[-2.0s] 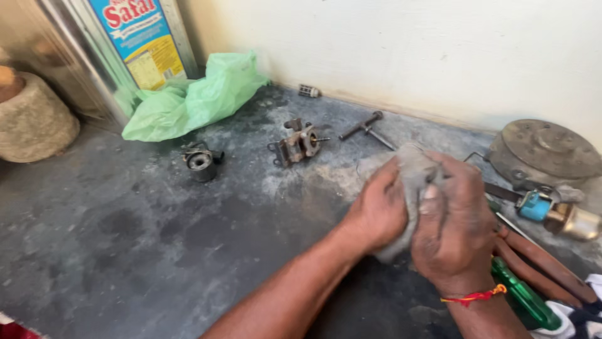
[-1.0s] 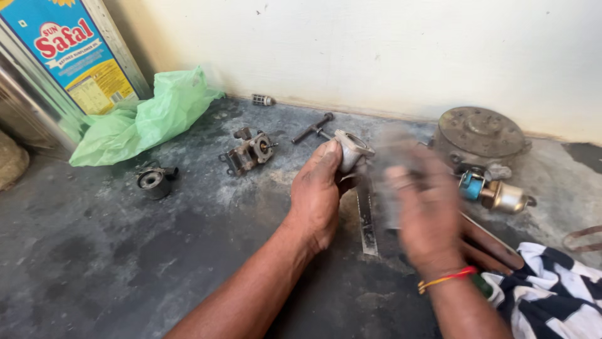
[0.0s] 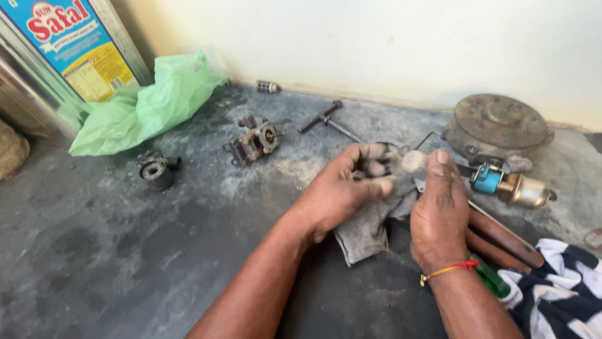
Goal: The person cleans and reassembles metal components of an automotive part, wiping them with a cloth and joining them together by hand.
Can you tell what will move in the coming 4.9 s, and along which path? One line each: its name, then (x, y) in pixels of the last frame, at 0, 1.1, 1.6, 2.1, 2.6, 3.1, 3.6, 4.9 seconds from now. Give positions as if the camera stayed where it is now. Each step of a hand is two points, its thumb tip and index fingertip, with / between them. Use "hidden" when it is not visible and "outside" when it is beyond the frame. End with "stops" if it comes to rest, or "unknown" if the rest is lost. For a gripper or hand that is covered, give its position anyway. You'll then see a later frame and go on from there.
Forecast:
grey cloth rag: (372, 221) (406, 182) (387, 180) (413, 170) (387, 185) (386, 164) (374, 196) (367, 207)
silver cylindrical cap with square flange: (416, 165) (418, 171) (404, 170) (410, 177) (415, 183) (415, 175) (396, 196) (389, 193)
left hand: (389, 186)/(384, 160) (416, 187)/(396, 163) (369, 147)/(388, 166) (420, 186)/(418, 159) (378, 147)/(396, 152) (394, 167)/(395, 154) (384, 168)/(393, 177) (384, 158)/(394, 176)
right hand: (442, 156)/(420, 151) (438, 159)/(408, 152) (416, 165)/(401, 162) (458, 158)/(424, 157) (443, 165)/(407, 166) (434, 156)/(414, 155) (403, 167)/(393, 180) (406, 172)/(389, 184)

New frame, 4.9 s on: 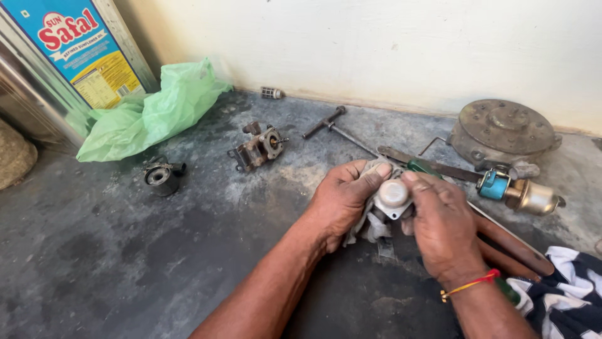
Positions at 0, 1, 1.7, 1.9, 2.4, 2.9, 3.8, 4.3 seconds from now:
grey cloth rag: (371, 212) (380, 196) (384, 194) (398, 185) (413, 164) (435, 170) (390, 161) (470, 173)
silver cylindrical cap with square flange: (393, 197) (412, 154) (369, 148) (358, 144) (410, 188) (399, 176) (379, 173) (348, 163)
left hand: (388, 162)/(398, 180) (369, 163)/(390, 173) (371, 161)/(363, 143) (358, 150)/(355, 146) (409, 187)/(410, 175) (404, 187)/(395, 163) (368, 159)/(385, 173) (326, 143)/(352, 158)
right hand: (410, 176)/(393, 187) (432, 168)/(427, 160) (372, 197)/(392, 160) (427, 167)/(429, 159) (435, 167)/(419, 160) (453, 162)/(435, 143) (402, 175)/(396, 153) (502, 164)/(502, 147)

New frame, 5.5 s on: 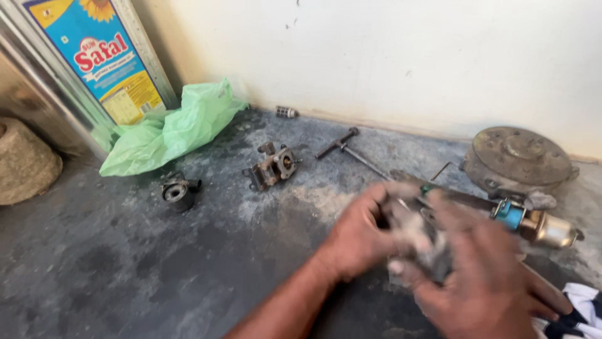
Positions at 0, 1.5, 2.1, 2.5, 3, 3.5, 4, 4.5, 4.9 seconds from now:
grey cloth rag: (428, 259) hidden hidden (341, 293) stops
silver cylindrical cap with square flange: (404, 218) hidden hidden (308, 298) stops
metal valve body with bracket: (273, 168) (245, 196) (256, 182) (259, 199) (266, 203) (269, 206) (273, 204) (267, 203) (265, 206)
small white mesh filter: (286, 112) (286, 112) (304, 124) (321, 136) (301, 211) (299, 212) (293, 205) stops
left hand: (413, 247)/(410, 199) (251, 184)/(253, 187) (264, 170)/(262, 169) (268, 172)/(273, 175) (273, 175)/(280, 178) (277, 176)/(280, 179) (279, 174)/(282, 178) (273, 173)/(283, 172) (279, 170)/(283, 179)
right hand: (392, 274)/(435, 204) (371, 240)/(385, 223) (289, 134)/(277, 119) (311, 149)/(320, 129) (302, 223)/(311, 203) (299, 222)/(301, 200) (293, 217)/(298, 197) (296, 216)/(304, 186) (294, 219)/(307, 196)

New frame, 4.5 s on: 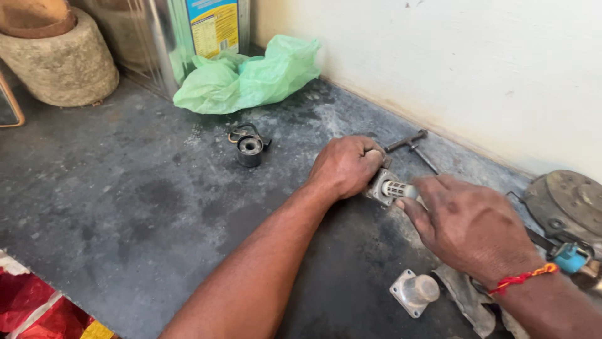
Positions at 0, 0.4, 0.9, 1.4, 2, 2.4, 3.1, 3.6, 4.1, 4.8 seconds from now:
silver cylindrical cap with square flange: (416, 291) (416, 291) (416, 291) (416, 291) (416, 291) (413, 283) (408, 196) (395, 191) (393, 191) (400, 200)
left hand: (378, 154)/(379, 156) (388, 153)/(378, 163) (387, 153)/(378, 158) (387, 155)/(373, 165) (387, 154)/(376, 161) (388, 153)/(376, 161) (387, 153)/(375, 162) (387, 154)/(376, 160) (384, 155)/(373, 161) (403, 184)/(382, 173)
right hand: (405, 206)/(414, 177) (399, 208)/(417, 188) (396, 198)/(424, 204) (402, 210)/(409, 191) (391, 186)/(416, 208) (425, 297)/(421, 257) (407, 210)/(423, 186) (388, 205)/(410, 174) (387, 201)/(407, 183) (396, 207)/(419, 189)

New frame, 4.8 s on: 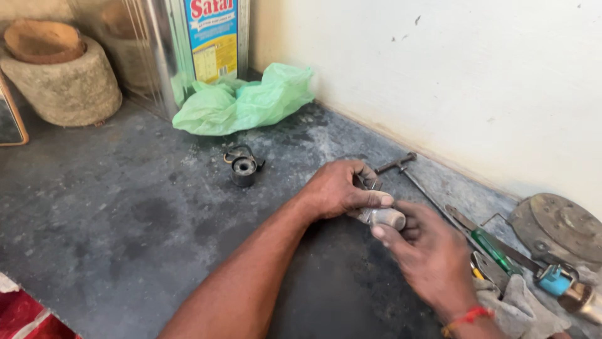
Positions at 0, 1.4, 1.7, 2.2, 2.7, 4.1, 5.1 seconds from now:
silver cylindrical cap with square flange: (387, 218) (409, 222) (414, 220) (414, 223) (417, 225) (406, 234) (396, 233)
metal valve body with bracket: (367, 196) (410, 198) (410, 200) (394, 207) (393, 208) (381, 214) (382, 209)
left hand: (390, 203)/(371, 192) (398, 223)/(416, 169) (405, 215)/(412, 171) (401, 213)/(398, 187) (398, 218)/(394, 197) (386, 212)/(393, 201) (391, 233)/(389, 206)
right hand: (383, 225)/(406, 208) (405, 252)/(411, 197) (412, 242)/(407, 208) (427, 239)/(412, 212) (397, 237)/(412, 212) (390, 233)/(407, 218) (378, 236)/(400, 222)

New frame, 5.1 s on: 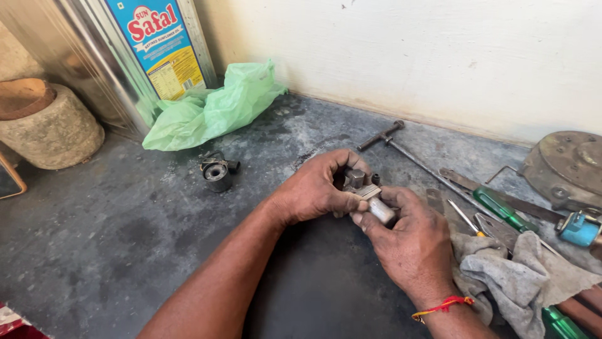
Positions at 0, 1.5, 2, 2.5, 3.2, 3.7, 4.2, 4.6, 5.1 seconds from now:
silver cylindrical cap with square flange: (378, 208) (369, 207) (364, 205) (357, 182) (378, 174) (394, 177) (385, 178) (389, 177) (386, 181)
metal valve body with bracket: (355, 186) (348, 182) (343, 184) (331, 167) (352, 203) (367, 206) (373, 206) (376, 205) (375, 210)
left hand: (367, 209)/(364, 181) (364, 219)/(355, 173) (355, 222)/(338, 183) (344, 200)/(342, 165) (355, 171)/(374, 170) (369, 166)/(380, 192) (366, 169)/(359, 201) (370, 175)/(370, 197) (369, 178)/(366, 198)
right hand: (357, 215)/(382, 195) (386, 206)/(381, 189) (366, 220)/(374, 180) (377, 209)/(396, 170) (365, 219)/(405, 167) (373, 214)/(397, 180) (364, 213)/(388, 188) stops

